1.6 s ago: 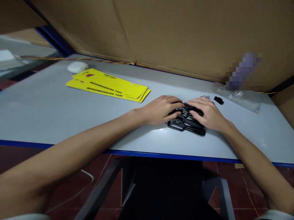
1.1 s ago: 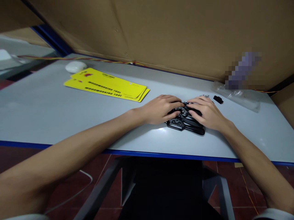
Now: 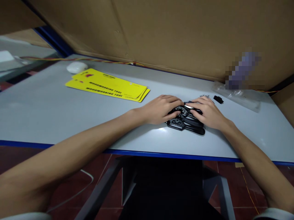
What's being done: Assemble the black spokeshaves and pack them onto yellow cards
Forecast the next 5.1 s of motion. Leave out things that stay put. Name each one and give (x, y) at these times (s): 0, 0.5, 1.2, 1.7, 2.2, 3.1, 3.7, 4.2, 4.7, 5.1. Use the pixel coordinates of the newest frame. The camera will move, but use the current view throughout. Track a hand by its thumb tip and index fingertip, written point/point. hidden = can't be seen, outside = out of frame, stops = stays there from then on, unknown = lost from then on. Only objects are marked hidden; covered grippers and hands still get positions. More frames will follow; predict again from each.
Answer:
black spokeshave cap plate: (188, 103) (193, 101) (209, 99) (211, 95) (218, 97) (218, 97) (219, 100) stops
left hand: (179, 112)/(183, 107) (180, 112)/(184, 106) (180, 112)/(185, 105) (180, 112)/(184, 106) (180, 112)/(183, 104) (180, 112)/(183, 106) (180, 112)/(184, 105) (181, 112)/(185, 101) (181, 112)/(184, 103) (180, 112)/(184, 103)
right hand: (191, 109)/(183, 106) (198, 102)/(191, 105) (212, 101)/(208, 98) (213, 97)/(210, 93) (221, 94)/(217, 91) (217, 100)/(215, 98) (208, 105)/(207, 101) (210, 107)/(207, 101) (213, 108)/(205, 101) (212, 107)/(204, 100)

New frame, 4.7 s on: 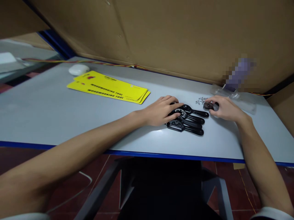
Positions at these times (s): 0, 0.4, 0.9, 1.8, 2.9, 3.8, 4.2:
steel spokeshave blade: (209, 105) (209, 105) (209, 105) (208, 105) (185, 104) stops
left hand: (180, 114)/(184, 105) (180, 114)/(183, 105) (179, 114)/(184, 105) (178, 105)/(167, 108) (182, 101)/(177, 104) (183, 108)/(179, 107) (183, 106)/(181, 107)
right hand: (211, 110)/(203, 103) (210, 110)/(203, 103) (210, 109)/(204, 102) (209, 112)/(215, 107) (189, 111)/(189, 110) (217, 105)/(214, 101) (218, 104)/(214, 97)

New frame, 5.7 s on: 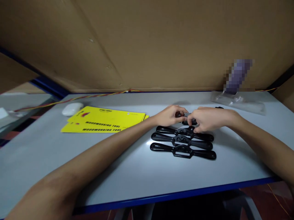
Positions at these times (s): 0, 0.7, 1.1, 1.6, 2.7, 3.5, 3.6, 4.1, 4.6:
black spokeshave cap plate: (192, 122) (192, 113) (189, 116) (189, 120) stops
small silver screw: hidden hidden hidden hidden (199, 114) (190, 119) stops
left hand: (188, 119)/(188, 119) (187, 111)/(182, 119) (188, 111)/(181, 119) (188, 119)/(188, 118) (188, 119)/(187, 119) stops
right hand: (196, 131)/(190, 128) (193, 115)/(196, 115) (196, 115)/(194, 116) (202, 110)/(200, 109) (200, 115)/(200, 116) (192, 118)/(191, 121) (193, 117)/(192, 120) stops

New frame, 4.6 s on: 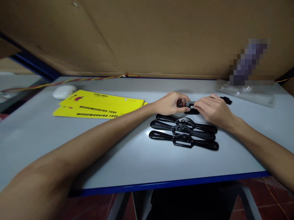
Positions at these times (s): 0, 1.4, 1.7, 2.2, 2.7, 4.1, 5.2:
right hand: (196, 105)/(196, 110) (196, 108)/(197, 112) (195, 109)/(192, 108) (193, 107)/(196, 109) (194, 109)/(197, 113) (199, 108)/(192, 107) (199, 108)/(191, 106)

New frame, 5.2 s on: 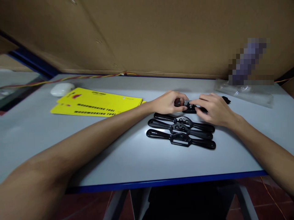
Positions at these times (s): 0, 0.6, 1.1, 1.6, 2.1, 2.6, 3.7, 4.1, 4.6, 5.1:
right hand: (197, 107)/(189, 106) (195, 106)/(195, 110) (194, 107)/(190, 107) (191, 106)/(196, 111) (194, 110)/(187, 109) (196, 110)/(192, 111) (194, 113)/(187, 104) (196, 112)/(187, 102) (199, 112)/(189, 102) (201, 114)/(190, 104)

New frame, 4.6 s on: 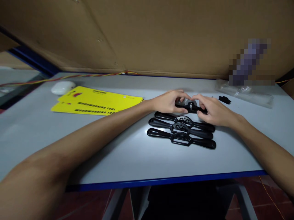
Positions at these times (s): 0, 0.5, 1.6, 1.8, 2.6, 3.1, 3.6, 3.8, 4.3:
right hand: (199, 111)/(189, 102) (201, 114)/(190, 103) (197, 114)/(195, 107) (197, 114)/(191, 104) (196, 113)/(189, 103) (196, 112)/(188, 104) (196, 113)/(190, 106) (195, 113)/(191, 105) (195, 113)/(192, 104)

